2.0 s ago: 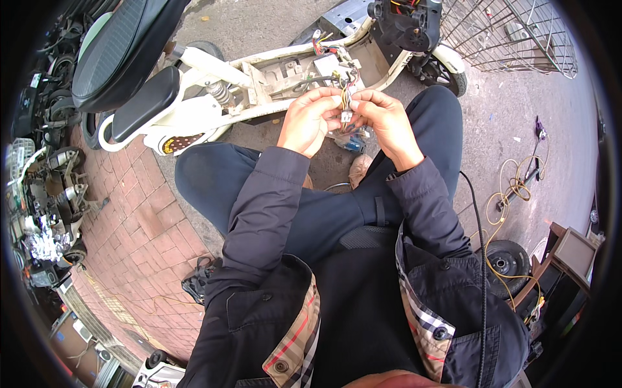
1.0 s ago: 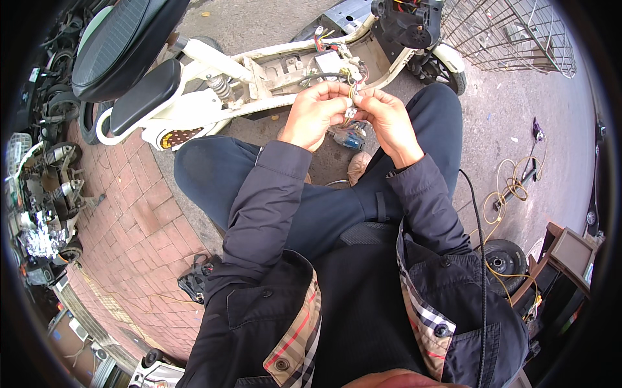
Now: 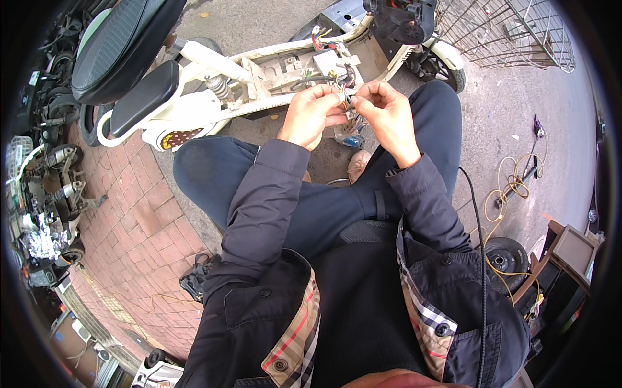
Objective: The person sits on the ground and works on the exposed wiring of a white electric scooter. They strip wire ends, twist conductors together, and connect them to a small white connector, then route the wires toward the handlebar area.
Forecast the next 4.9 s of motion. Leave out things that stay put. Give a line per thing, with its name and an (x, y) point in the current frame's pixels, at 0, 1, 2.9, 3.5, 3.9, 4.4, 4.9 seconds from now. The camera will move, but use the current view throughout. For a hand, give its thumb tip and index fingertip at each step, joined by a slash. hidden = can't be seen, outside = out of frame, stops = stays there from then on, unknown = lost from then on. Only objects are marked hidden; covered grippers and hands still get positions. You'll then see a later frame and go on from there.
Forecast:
left hand: (337, 95)/(342, 94) (342, 96)/(344, 96) (346, 103)/(351, 96) stops
right hand: (355, 100)/(356, 97) (363, 102)/(360, 101) (362, 93)/(356, 87) (360, 95)/(356, 94) (364, 93)/(356, 91) (366, 92)/(358, 94) (363, 97)/(356, 96)

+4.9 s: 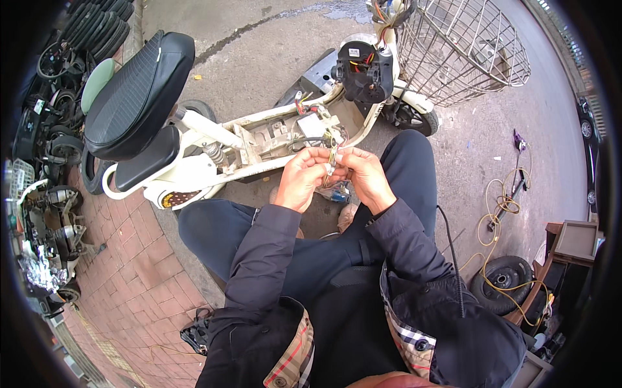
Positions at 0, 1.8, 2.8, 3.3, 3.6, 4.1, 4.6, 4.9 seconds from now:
handlebar cable bundle with blue connector: (381, 12) (381, 12) (388, 15) (407, 23) (414, 29) (410, 41) hidden hidden
right hand: (341, 158)/(335, 157) (358, 129)/(360, 125) (383, 23)/(382, 17) (425, 23)/(411, 21) (438, 27)/(423, 25) (426, 39)/(417, 25) (340, 150)/(335, 151) (336, 152)/(333, 153)

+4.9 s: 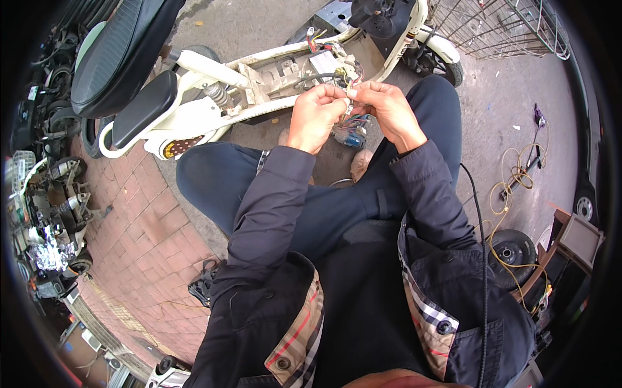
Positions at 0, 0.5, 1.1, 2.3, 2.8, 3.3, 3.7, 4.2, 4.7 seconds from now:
right hand: (355, 90)/(350, 92) (358, 90)/(350, 92) (358, 92)/(351, 93) (361, 100)/(352, 100) (360, 100)/(352, 99) (357, 102)/(353, 101) (353, 103)/(350, 104) (366, 89)/(364, 88) outside

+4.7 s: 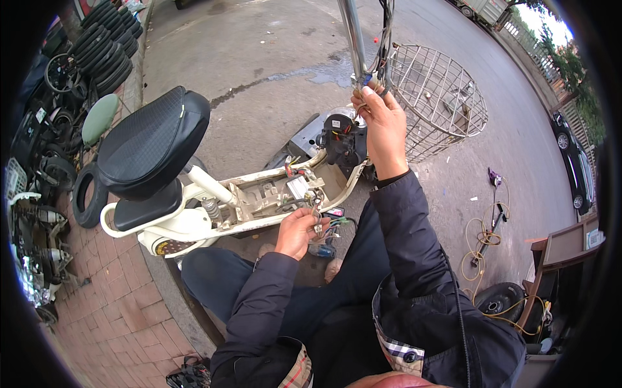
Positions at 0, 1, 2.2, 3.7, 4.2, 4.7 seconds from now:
handlebar cable bundle with blue connector: (366, 89) (377, 95) (376, 89) (380, 110) hidden hidden
right hand: (368, 92)/(363, 85) (388, 112)/(379, 89) (373, 88)/(377, 86) (381, 90)/(377, 83) (384, 95)/(379, 89) (342, 203)/(338, 201)

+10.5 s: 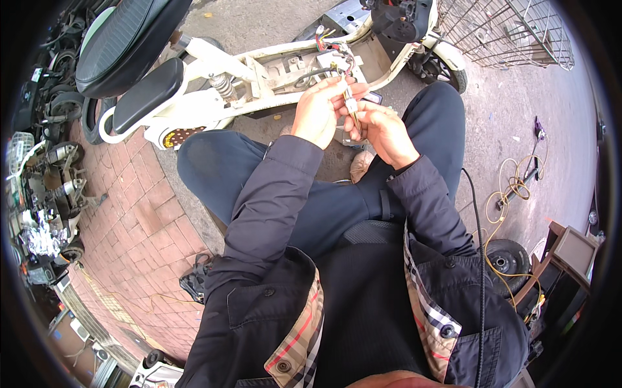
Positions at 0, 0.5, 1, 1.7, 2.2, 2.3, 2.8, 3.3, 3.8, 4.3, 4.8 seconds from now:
multicolored wire harness with white connector: (351, 105) (351, 102) (353, 99) (354, 101) (354, 100) (354, 101) (343, 98) (338, 94) (341, 93) (349, 89) (349, 86)
left hand: (339, 81)/(350, 80) (341, 83)/(352, 80) (341, 86)/(354, 79) (347, 86)/(361, 88) (345, 84)/(359, 86) (347, 85)/(359, 88) (334, 77)/(348, 81) unknown

